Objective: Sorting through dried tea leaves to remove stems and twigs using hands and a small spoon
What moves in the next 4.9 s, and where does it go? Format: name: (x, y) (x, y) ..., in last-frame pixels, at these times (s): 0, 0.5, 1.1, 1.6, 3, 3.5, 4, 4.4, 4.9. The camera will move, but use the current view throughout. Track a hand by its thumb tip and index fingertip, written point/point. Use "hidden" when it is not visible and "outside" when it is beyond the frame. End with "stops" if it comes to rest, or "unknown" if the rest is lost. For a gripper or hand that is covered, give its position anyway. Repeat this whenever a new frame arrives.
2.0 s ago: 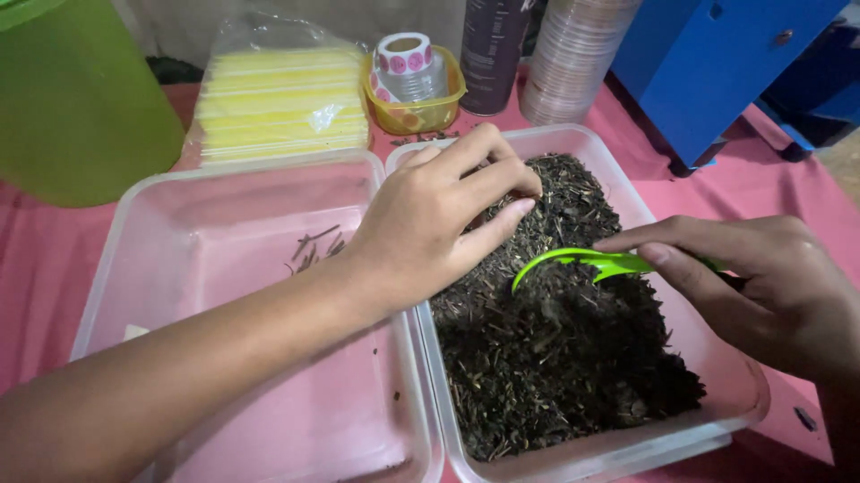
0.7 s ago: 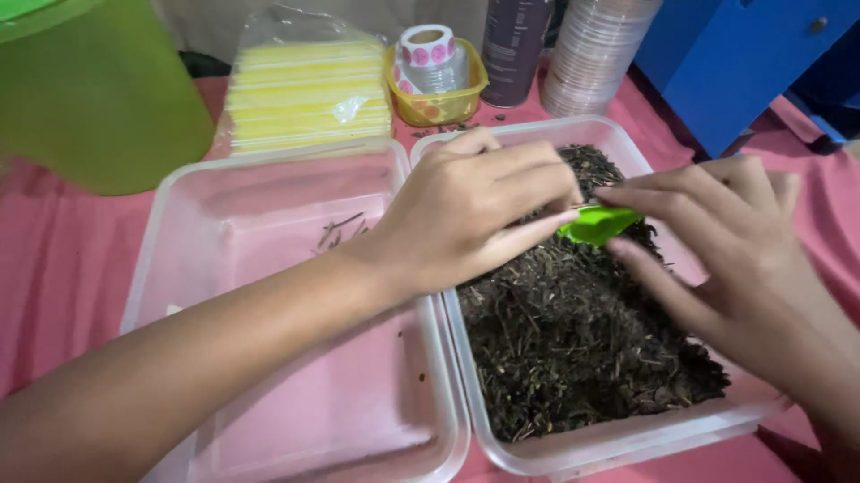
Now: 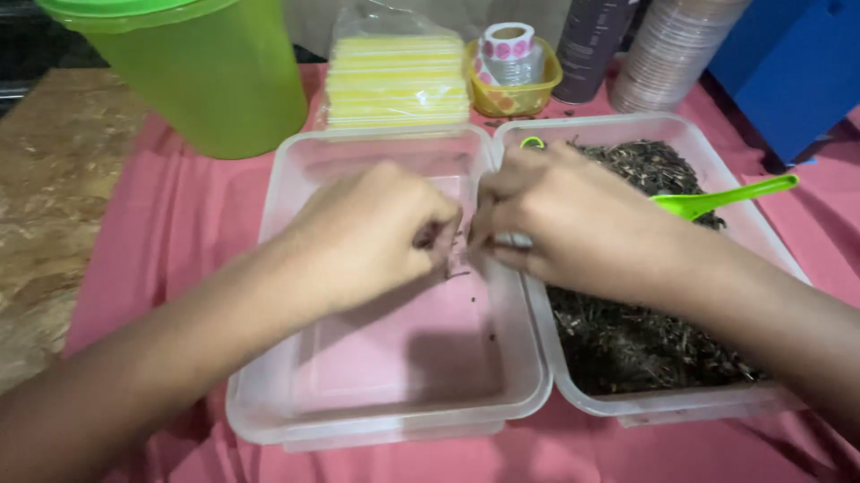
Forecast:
green plastic spoon: (712, 201) (712, 201) (712, 201) (712, 201) (707, 200) (717, 196) (694, 210) (682, 215) (698, 215)
thin curved tea stem: (457, 275) (456, 294) stops
left hand: (431, 252)/(430, 264) (436, 277)/(422, 277) (634, 168)/(622, 160) (619, 180)/(613, 176) unknown
right hand: (488, 256)/(475, 245) (524, 215)/(522, 198) (654, 262)/(600, 240) (660, 232)/(613, 242) (738, 134)/(693, 181) (758, 129)/(711, 181) (720, 189)/(726, 161) (709, 200)/(732, 191) (750, 206)/(741, 210)

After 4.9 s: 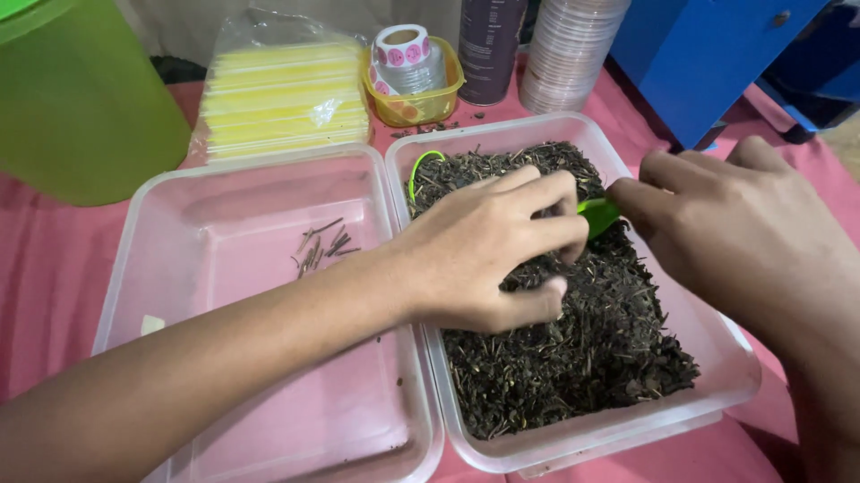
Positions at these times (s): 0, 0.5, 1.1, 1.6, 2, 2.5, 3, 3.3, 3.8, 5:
green plastic spoon: (603, 212) (584, 247) (579, 233) (626, 167) (610, 150) (546, 200) (595, 142) (594, 135) (577, 173) (582, 150)
left hand: (562, 284)/(558, 257) (543, 217)/(533, 211) (537, 211)/(529, 212) (526, 211)/(525, 209) (520, 197)/(517, 189) (489, 156)/(498, 156) (493, 159)/(496, 162) (493, 161)/(495, 164) (497, 159)/(493, 172) (518, 208)/(514, 205)
right hand: (649, 199)/(641, 204) (587, 244)/(580, 244) (616, 237)/(582, 214) (635, 185)/(645, 153) (620, 166)/(650, 151) (577, 213)/(582, 207) (651, 178)/(642, 142) (636, 158)/(628, 139) (592, 187)/(572, 169) (616, 162)/(607, 142)

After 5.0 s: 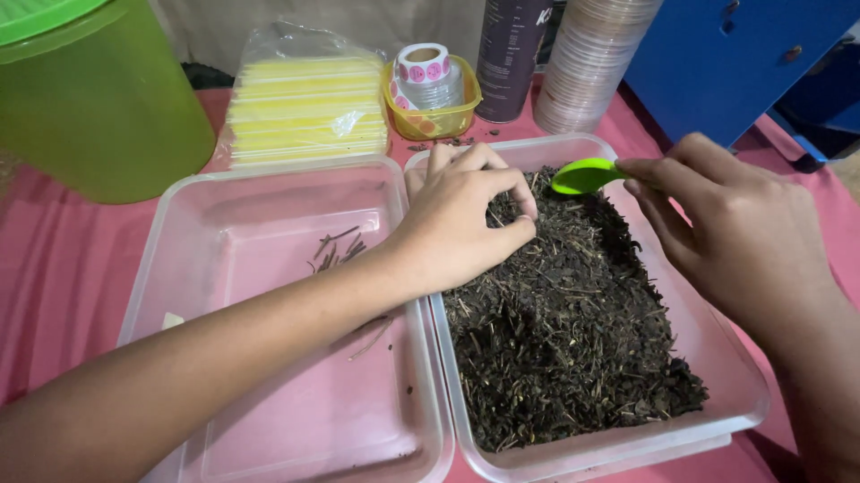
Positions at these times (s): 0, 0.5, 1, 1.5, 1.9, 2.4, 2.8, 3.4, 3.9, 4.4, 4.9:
green plastic spoon: (602, 172) (589, 169) (582, 199) (618, 202) (587, 181) (579, 298) (600, 316) (584, 346) (591, 253) (644, 342) (589, 241)
left hand: (534, 225)/(530, 221) (513, 195)/(514, 165) (520, 199)/(519, 180) (541, 225)/(540, 216) (531, 215)/(533, 196) (506, 156)/(521, 182) (511, 156)/(521, 183) (513, 159)/(523, 190) (514, 157)/(523, 188) (533, 196)/(523, 193) (532, 192)/(525, 193)
right hand: (632, 184)/(624, 165) (610, 200)/(602, 172) (604, 197)/(585, 188) (657, 166)/(625, 183) (645, 194)/(609, 171) (677, 303)/(610, 280) (663, 291)/(595, 279) (611, 320)/(572, 321) (623, 237)/(602, 225) (658, 304)/(638, 318) (619, 219)/(601, 205)

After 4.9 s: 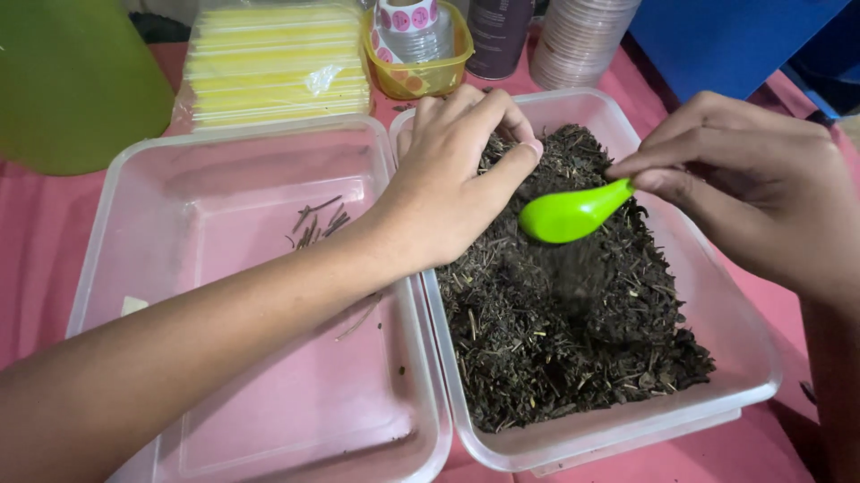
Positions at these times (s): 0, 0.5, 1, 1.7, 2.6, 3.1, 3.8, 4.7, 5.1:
green plastic spoon: (598, 204) (672, 292) (660, 291) (648, 201) (617, 179) (639, 144) (610, 197) (612, 233) (621, 188)
small brown stem fragment: hidden hidden hidden hidden (586, 187) (562, 149) hidden hidden hidden
left hand: (534, 150)/(525, 152) (536, 155)/(528, 151) (542, 160)/(534, 151) (571, 329)/(582, 341) (577, 178)/(584, 172) (555, 143)/(545, 142) (542, 130)/(569, 122) (534, 127)/(531, 120) (532, 114)/(528, 120)
right hand: (633, 179)/(612, 163) (701, 224)/(668, 248) (676, 241)/(659, 266) (672, 155)/(660, 165) (662, 139)/(691, 149) (666, 142)/(697, 140) (620, 201)/(627, 203) (626, 236)/(611, 220) (643, 182)/(638, 168)

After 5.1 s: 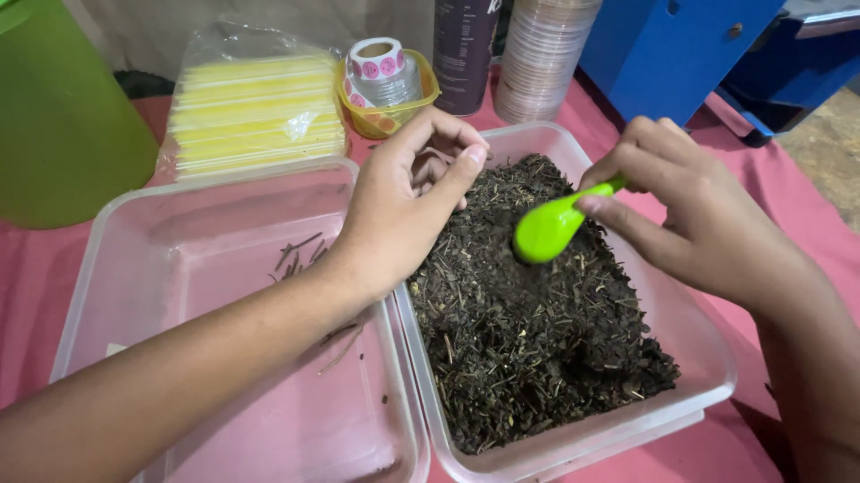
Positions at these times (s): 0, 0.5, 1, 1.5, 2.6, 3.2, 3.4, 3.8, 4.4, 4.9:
green plastic spoon: (570, 212) (560, 200) (550, 237) (561, 221) (594, 275) (597, 166) (594, 149) (573, 182) (563, 153) (576, 175)
left hand: (481, 153)/(478, 159) (485, 163)/(482, 155) (489, 168)/(484, 158) stops
right hand: (586, 207)/(584, 194) (580, 198)/(599, 195) (556, 241)/(575, 243) (574, 222)/(576, 226) (616, 274)/(586, 260) (616, 164)/(614, 143) (618, 143)/(614, 133) (603, 178)/(606, 174) (624, 164)/(578, 146) (605, 188)/(611, 185)

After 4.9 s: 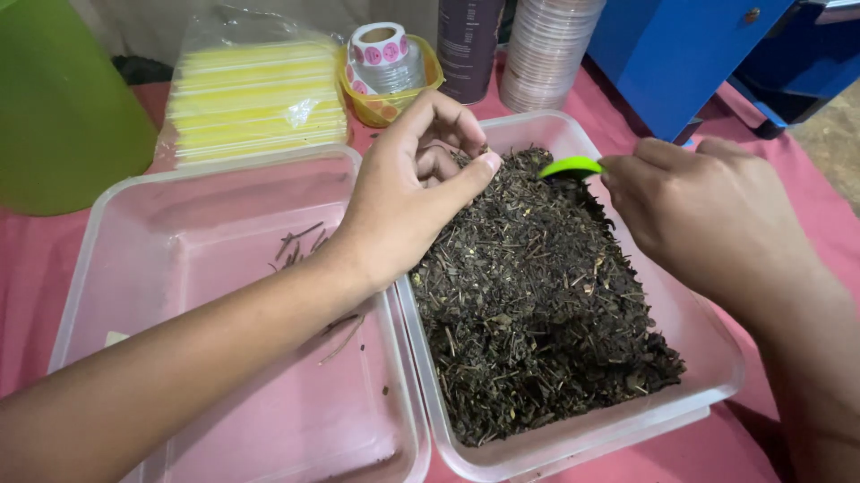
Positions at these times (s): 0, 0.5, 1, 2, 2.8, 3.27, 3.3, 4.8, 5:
green plastic spoon: (583, 165) (597, 199) (583, 211) (548, 191) stops
left hand: (495, 161)/(477, 148) (497, 162)/(487, 153) (500, 169)/(484, 157) (538, 226)/(521, 213) (541, 228)/(537, 206) (534, 216)/(535, 201) (532, 216)/(534, 200) (535, 221)/(530, 199) (534, 216)/(528, 204)
right hand: (612, 179)/(619, 176) (619, 202)/(614, 217) (611, 204)/(584, 178) (592, 172)/(593, 159) (555, 224)/(551, 221) (554, 223)/(557, 208) (553, 224)/(555, 210) (556, 222)/(561, 214) (557, 220)/(558, 206)

